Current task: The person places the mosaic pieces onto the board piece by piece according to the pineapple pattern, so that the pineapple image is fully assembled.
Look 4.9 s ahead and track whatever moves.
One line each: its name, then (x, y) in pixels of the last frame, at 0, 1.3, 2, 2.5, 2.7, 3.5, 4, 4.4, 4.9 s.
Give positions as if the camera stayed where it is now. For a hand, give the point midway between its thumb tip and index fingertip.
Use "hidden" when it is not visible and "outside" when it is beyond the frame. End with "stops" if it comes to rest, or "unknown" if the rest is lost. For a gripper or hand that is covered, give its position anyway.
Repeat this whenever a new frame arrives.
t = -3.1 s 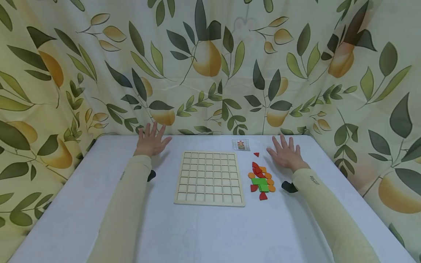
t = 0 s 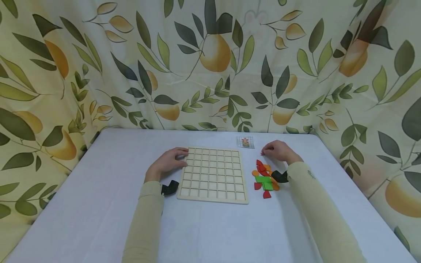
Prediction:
red triangle mosaic piece: (262, 153) (240, 149) (212, 155) stops
right hand: (270, 152) (248, 148) (220, 155) (220, 157) (219, 157) (220, 157) (246, 143) (266, 151) (272, 165)

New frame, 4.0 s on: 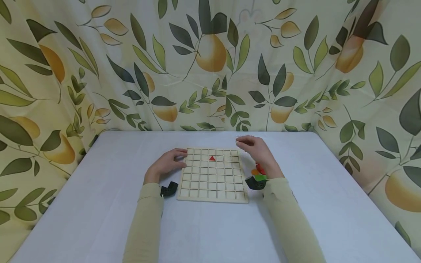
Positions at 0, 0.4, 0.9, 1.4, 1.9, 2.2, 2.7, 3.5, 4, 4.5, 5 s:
orange square mosaic piece: (266, 166) (266, 166) (266, 165) (266, 162) (262, 155) (241, 149) (214, 159) (212, 163) stops
right hand: (244, 142) (265, 150) (271, 163) (272, 162) (268, 155) (248, 150) (220, 158) (218, 163) (218, 163) (218, 163) (242, 150)

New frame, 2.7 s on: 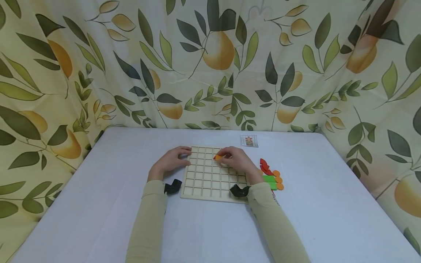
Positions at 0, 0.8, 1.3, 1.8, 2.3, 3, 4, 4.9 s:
right hand: (225, 157) (223, 162) (223, 162) (223, 162) (247, 150) (272, 168) (271, 165) (282, 166)

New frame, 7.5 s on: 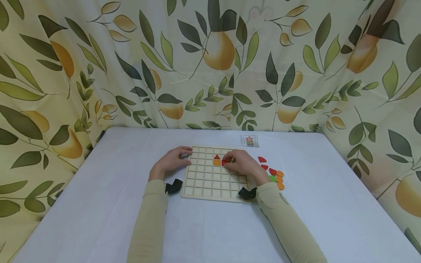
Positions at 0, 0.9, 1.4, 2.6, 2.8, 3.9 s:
red quarter-circle mosaic piece: (262, 159) (262, 159) (262, 159) (253, 159) (253, 159) (238, 153)
right hand: (230, 163) (252, 153) (271, 158) (262, 159) (262, 159) (245, 155)

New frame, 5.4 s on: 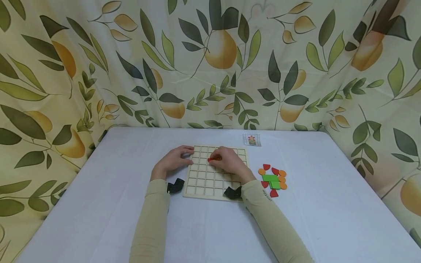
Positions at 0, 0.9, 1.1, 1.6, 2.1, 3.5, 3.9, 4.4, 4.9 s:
orange round mosaic piece: (262, 172) (262, 172) (262, 172) (262, 172) (261, 171) (258, 162) (241, 156) (220, 165) (219, 168)
right hand: (217, 161) (229, 154) (249, 150) (276, 157) (270, 168) (264, 163) (246, 157) (226, 166) (225, 168)

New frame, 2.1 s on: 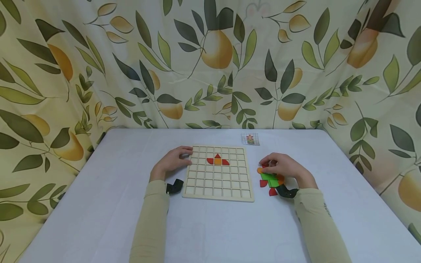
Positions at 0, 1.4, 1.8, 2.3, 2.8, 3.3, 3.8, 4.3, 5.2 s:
orange round mosaic piece: (260, 170) (256, 161) (239, 155) (219, 165) stops
right hand: (268, 167) (262, 162) (244, 156) (225, 166) (224, 168) (228, 165) (265, 156) (272, 166) (267, 164)

